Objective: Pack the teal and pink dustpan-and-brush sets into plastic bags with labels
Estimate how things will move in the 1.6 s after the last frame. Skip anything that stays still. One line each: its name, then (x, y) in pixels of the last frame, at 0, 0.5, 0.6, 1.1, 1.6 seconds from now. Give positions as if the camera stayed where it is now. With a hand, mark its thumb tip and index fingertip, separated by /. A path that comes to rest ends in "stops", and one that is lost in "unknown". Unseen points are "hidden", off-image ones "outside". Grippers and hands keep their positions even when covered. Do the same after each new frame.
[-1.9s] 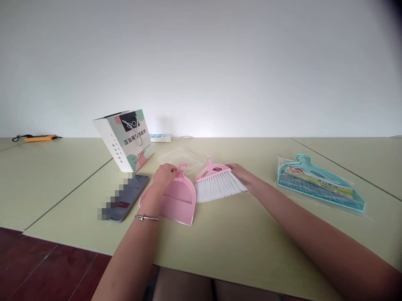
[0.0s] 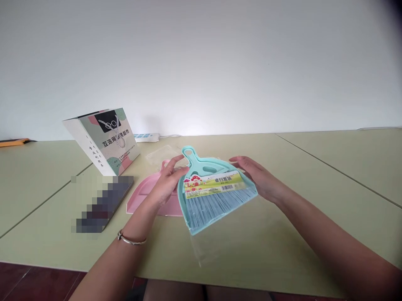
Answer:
teal dustpan and brush set: (214, 190) (202, 168) (201, 167) (214, 169) (261, 135)
clear plastic bag: (215, 199) (204, 169) (202, 168) (178, 161) (157, 157)
yellow paper label with white back: (214, 182) (204, 164) (205, 165) (217, 168) (260, 190)
left hand: (191, 167)/(187, 158) (180, 160)/(174, 169) (182, 160)/(175, 171) (160, 151)/(162, 165) unknown
right hand: (235, 158)/(233, 164) (222, 172)/(220, 172) (224, 170)/(223, 171) (227, 172)/(227, 169) (270, 152)/(275, 148)

